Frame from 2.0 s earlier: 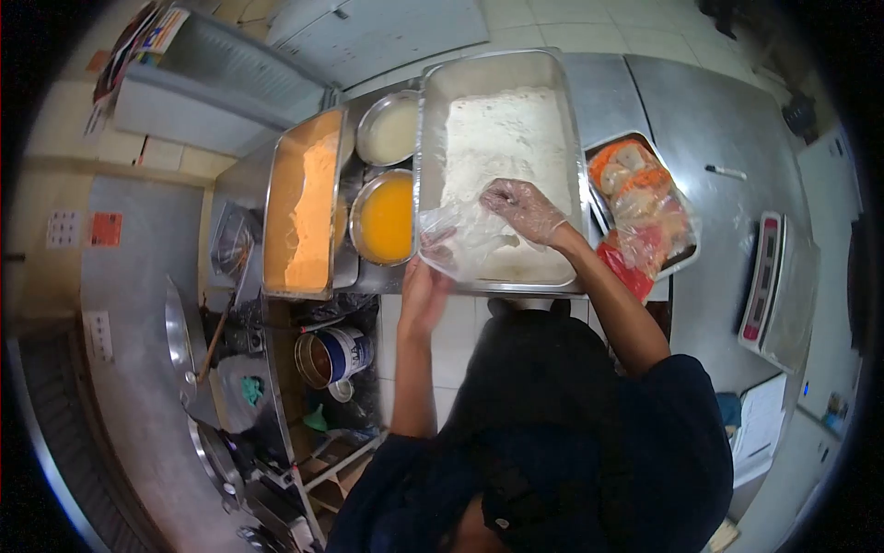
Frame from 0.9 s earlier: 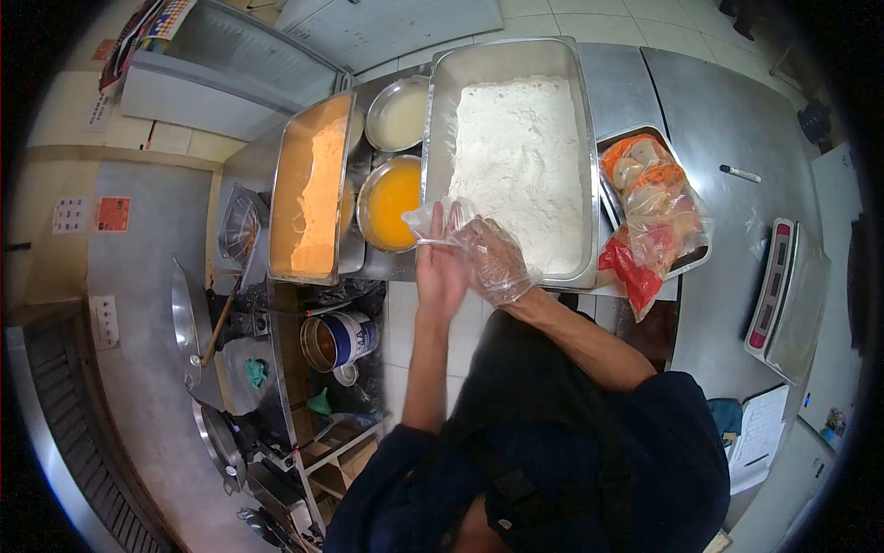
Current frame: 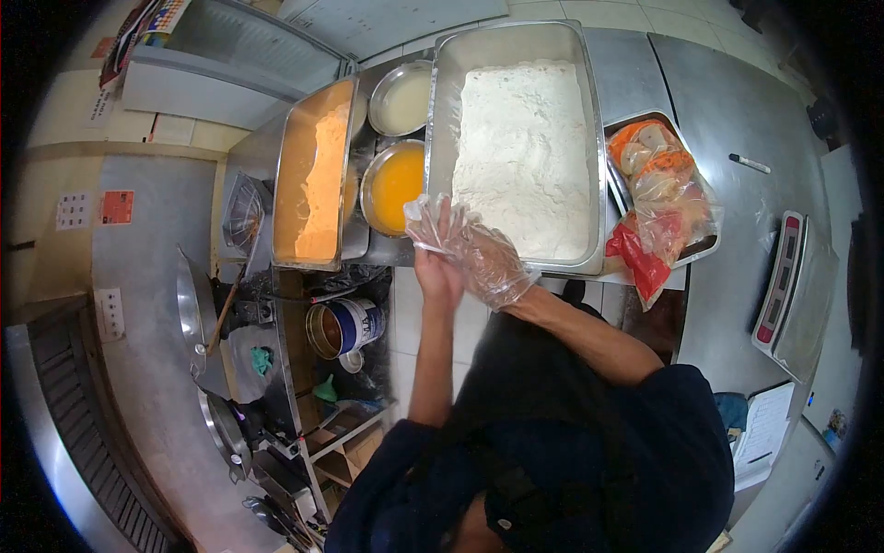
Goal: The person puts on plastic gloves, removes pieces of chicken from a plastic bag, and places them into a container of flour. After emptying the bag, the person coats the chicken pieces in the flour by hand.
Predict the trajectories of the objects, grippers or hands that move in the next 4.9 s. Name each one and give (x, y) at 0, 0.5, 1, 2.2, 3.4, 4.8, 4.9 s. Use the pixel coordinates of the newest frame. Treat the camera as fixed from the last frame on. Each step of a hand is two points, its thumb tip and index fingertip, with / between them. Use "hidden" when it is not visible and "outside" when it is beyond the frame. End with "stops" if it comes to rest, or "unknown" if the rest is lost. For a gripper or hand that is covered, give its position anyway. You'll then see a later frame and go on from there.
left hand: (411, 226)/(427, 198) (414, 233)/(429, 208) (413, 236)/(422, 210) (418, 223)/(438, 206) (407, 215)/(416, 190) (388, 204)/(437, 173) (400, 204)/(448, 179)
right hand: (452, 256)/(448, 239) (462, 272)/(449, 256) (462, 274)/(451, 257) (470, 256)/(473, 243) (450, 281)/(446, 267) (460, 279)/(461, 266) (472, 214)/(473, 203)

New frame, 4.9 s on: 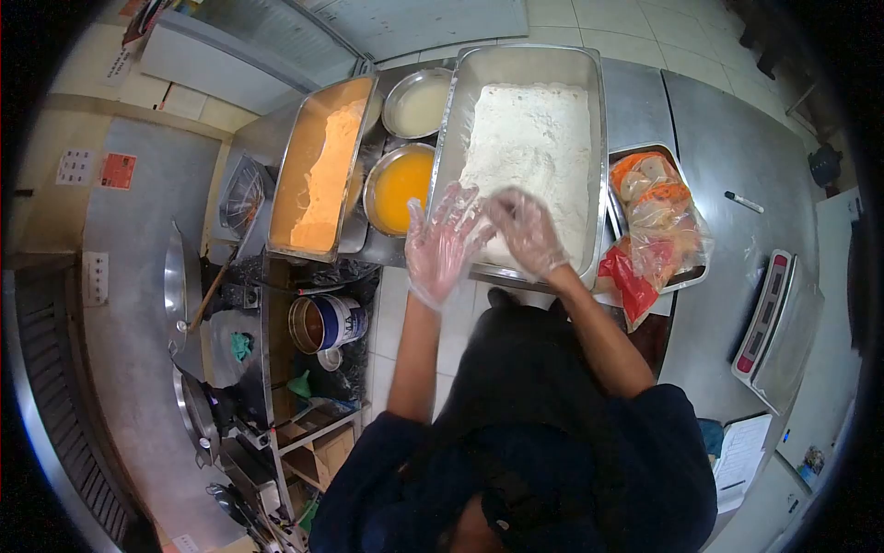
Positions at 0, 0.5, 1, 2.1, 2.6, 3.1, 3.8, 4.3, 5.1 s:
left hand: (411, 200)/(458, 183) (457, 201)/(488, 191) (423, 189)/(472, 166) (414, 198)/(462, 177) (424, 194)/(475, 180) (438, 195)/(487, 187) (441, 195)/(476, 177) (470, 198)/(477, 186) (499, 225)/(489, 205)
right hand: (480, 218)/(480, 209) (474, 200)/(468, 191) (523, 152)/(524, 146) (510, 169)/(510, 182) (492, 182)/(492, 185) (498, 198)/(501, 198) (531, 141)/(536, 142) (486, 228)/(483, 214) (486, 221)/(488, 215)

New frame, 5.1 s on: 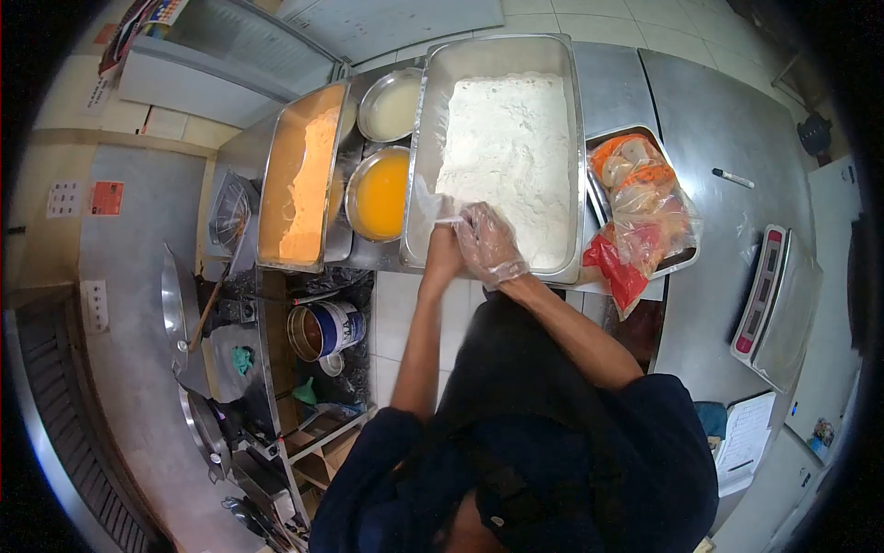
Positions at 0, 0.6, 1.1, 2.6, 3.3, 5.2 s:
clear plastic bag of chicken: (633, 171) (633, 171) (633, 171) (633, 171) (633, 171) (658, 203)
left hand: (477, 224)/(466, 204) (452, 221)/(460, 208) (396, 195)/(444, 176) (482, 166)/(516, 156) (475, 178)/(488, 162) (650, 146)/(649, 144)
right hand: (462, 222)/(464, 216) (434, 247)/(431, 231) (444, 237)/(446, 222) (474, 137)/(501, 121) (499, 157)/(506, 153) (649, 171)/(649, 145)

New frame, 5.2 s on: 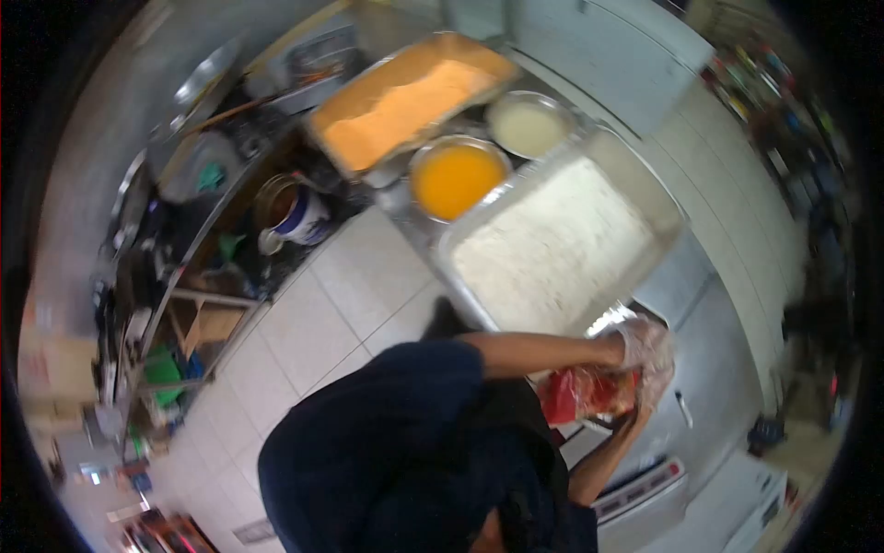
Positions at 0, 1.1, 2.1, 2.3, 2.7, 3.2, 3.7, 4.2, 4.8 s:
clear plastic bag of chicken: (627, 379) (622, 338) (629, 342) (635, 346) (631, 343) (643, 343) (631, 346) (642, 338) (635, 338)
left hand: (667, 353)/(667, 349) (656, 365)/(653, 356) (661, 351)/(665, 339) (647, 361)/(662, 340) (656, 366)/(666, 346) (664, 355)/(676, 347) (661, 354)/(670, 339) (637, 348)/(648, 347) (644, 319)/(662, 302)
right hand: (645, 358)/(660, 341) (665, 343)/(664, 347) (637, 355)/(644, 345) (646, 346)/(651, 343) (656, 357)/(686, 340) (708, 416)/(722, 411) (667, 360)/(679, 359) (683, 341)/(688, 342) (667, 362)/(668, 359)

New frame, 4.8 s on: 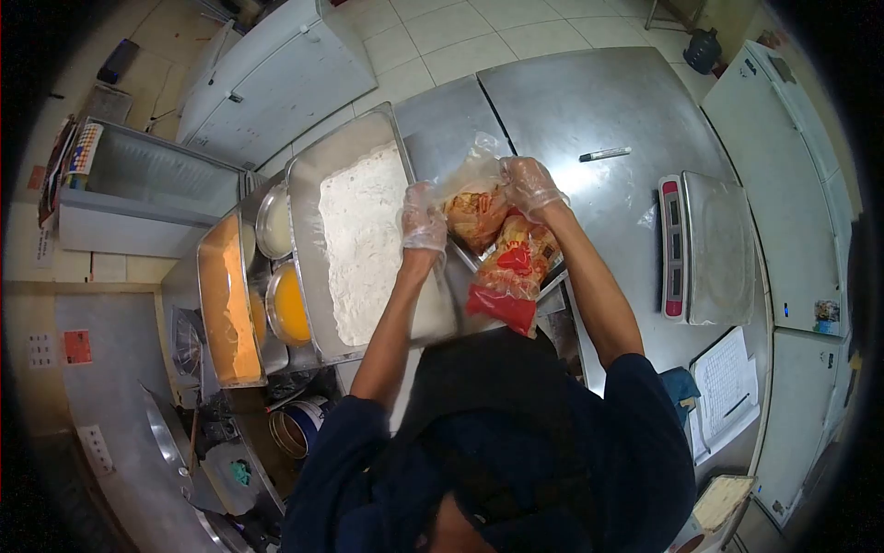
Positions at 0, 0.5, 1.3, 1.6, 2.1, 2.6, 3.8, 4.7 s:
clear plastic bag of chicken: (474, 205) (474, 207) (457, 218) (447, 212) stops
raw chicken piece: hidden hidden (483, 174) (425, 195) (373, 258) (360, 296) (345, 258) (345, 258)
left hand: (439, 199)/(426, 174) (452, 197)/(430, 180) (423, 198)/(398, 177) (423, 183)/(420, 187) (328, 229)/(353, 223) (339, 257)/(355, 251) (397, 247)/(391, 242) (375, 217)/(375, 223)
right hand: (506, 178)/(508, 174) (489, 213)/(488, 206) (495, 174)/(488, 171) (427, 200)/(431, 188) (335, 243)/(343, 233) (322, 292)/(323, 278) (464, 193)/(466, 182) (382, 218)/(377, 205)

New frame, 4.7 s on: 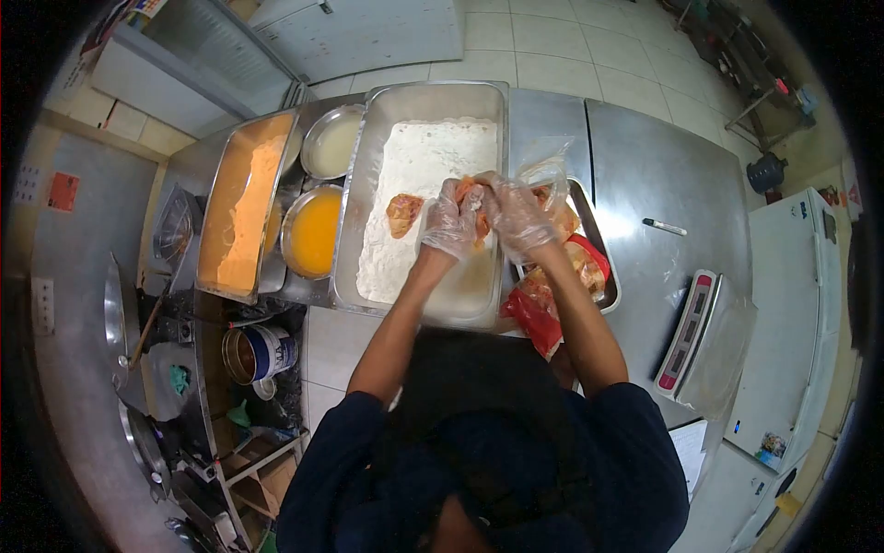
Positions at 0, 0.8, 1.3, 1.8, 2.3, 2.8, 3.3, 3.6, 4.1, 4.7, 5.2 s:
raw chicken piece: (474, 203) (439, 228) (414, 234) (421, 225) stops
raw chicken piece: hidden hidden hidden hidden (539, 201) (506, 205) (442, 206) (431, 230) (399, 195) stops
raw chicken piece: hidden hidden hidden hidden hidden hidden hidden hidden hidden (536, 190) (490, 216)
left hand: (477, 187)/(468, 191) (405, 190)/(422, 194) (405, 184)/(405, 186) (370, 202)/(357, 187) (408, 228)/(404, 210) (515, 206)/(499, 195) (430, 198)/(448, 192) (425, 216)/(440, 224) (374, 217)/(364, 208) (415, 239)/(405, 221) (504, 221)/(493, 202)
right hand: (484, 191)/(481, 176) (441, 190)/(434, 207) (477, 180)/(478, 194) (524, 205)/(520, 196) (543, 206)/(544, 197) (516, 205)/(516, 194) (454, 199)/(455, 191) (443, 215)/(440, 200) (526, 193)/(531, 186) (539, 197)/(538, 188) (513, 185)/(507, 183)

